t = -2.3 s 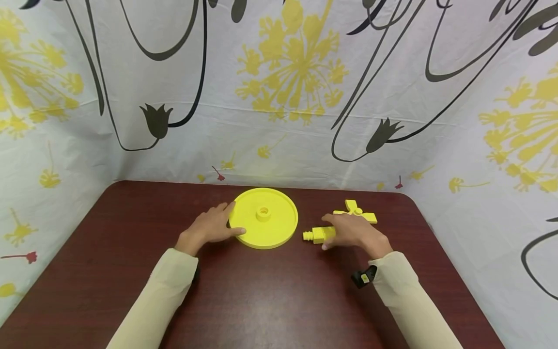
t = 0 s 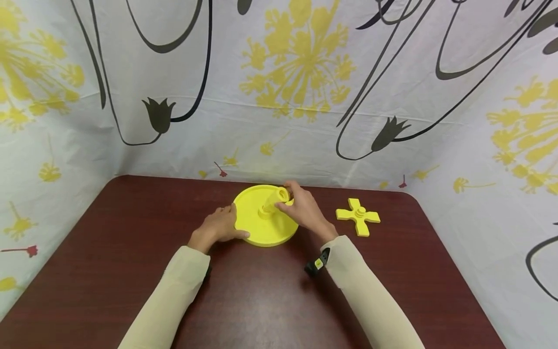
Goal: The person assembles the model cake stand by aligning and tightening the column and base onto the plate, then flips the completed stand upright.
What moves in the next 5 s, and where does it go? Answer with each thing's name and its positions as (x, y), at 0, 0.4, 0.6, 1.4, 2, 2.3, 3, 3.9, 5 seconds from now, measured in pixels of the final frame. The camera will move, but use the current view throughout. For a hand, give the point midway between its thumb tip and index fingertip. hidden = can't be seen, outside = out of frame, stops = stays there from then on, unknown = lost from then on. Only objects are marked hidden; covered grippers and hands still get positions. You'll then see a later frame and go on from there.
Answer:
right hand: (285, 194) (277, 192) (273, 193) stops

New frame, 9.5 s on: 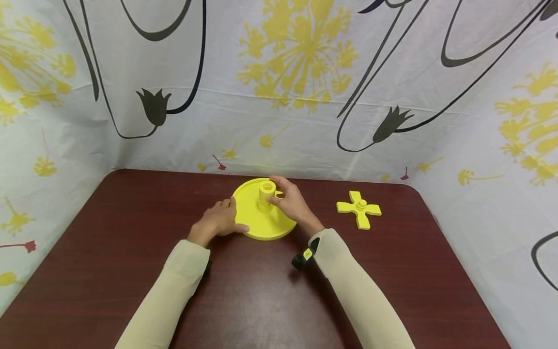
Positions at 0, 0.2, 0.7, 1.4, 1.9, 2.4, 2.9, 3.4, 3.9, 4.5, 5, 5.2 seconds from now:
right hand: (273, 187) (273, 188) (272, 190) (272, 188) (273, 189) (273, 192) (272, 187) (272, 189) (272, 189) (311, 192) (363, 207) (367, 217)

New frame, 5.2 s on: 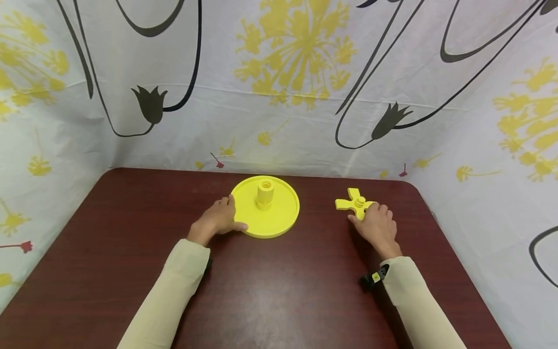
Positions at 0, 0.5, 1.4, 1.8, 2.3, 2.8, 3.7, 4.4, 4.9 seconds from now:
yellow cross-shaped base: (357, 205) (354, 198) (324, 192) (299, 185) (281, 177) (270, 178) (265, 180) stops
right hand: (366, 214) (369, 206) (337, 182) (310, 177) (284, 170) (271, 175) (263, 180) (282, 182) (281, 186)

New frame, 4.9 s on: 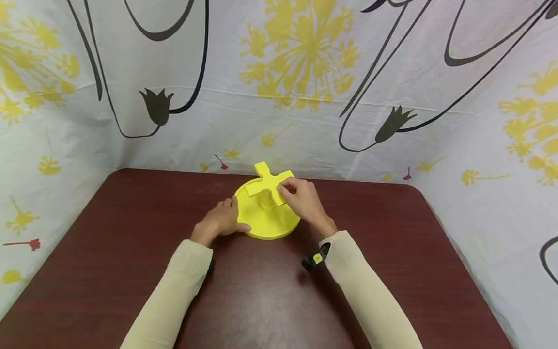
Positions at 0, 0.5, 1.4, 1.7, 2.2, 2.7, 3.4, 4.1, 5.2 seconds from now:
right hand: (284, 187) (291, 176) (287, 188) (283, 192) (285, 186) (292, 176) (290, 184) (282, 195) (292, 179)

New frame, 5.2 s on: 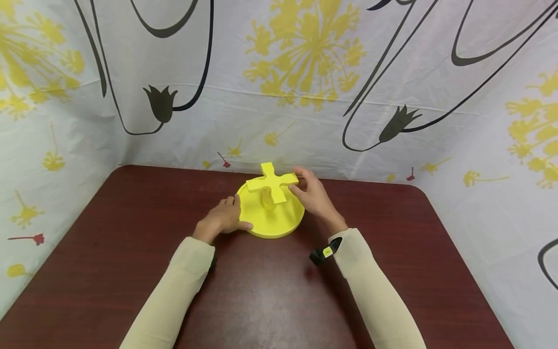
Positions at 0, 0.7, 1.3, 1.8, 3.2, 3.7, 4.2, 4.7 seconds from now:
right hand: (295, 178) (291, 190) (292, 187) (294, 175) (289, 190) (291, 183) (291, 175) (292, 182)

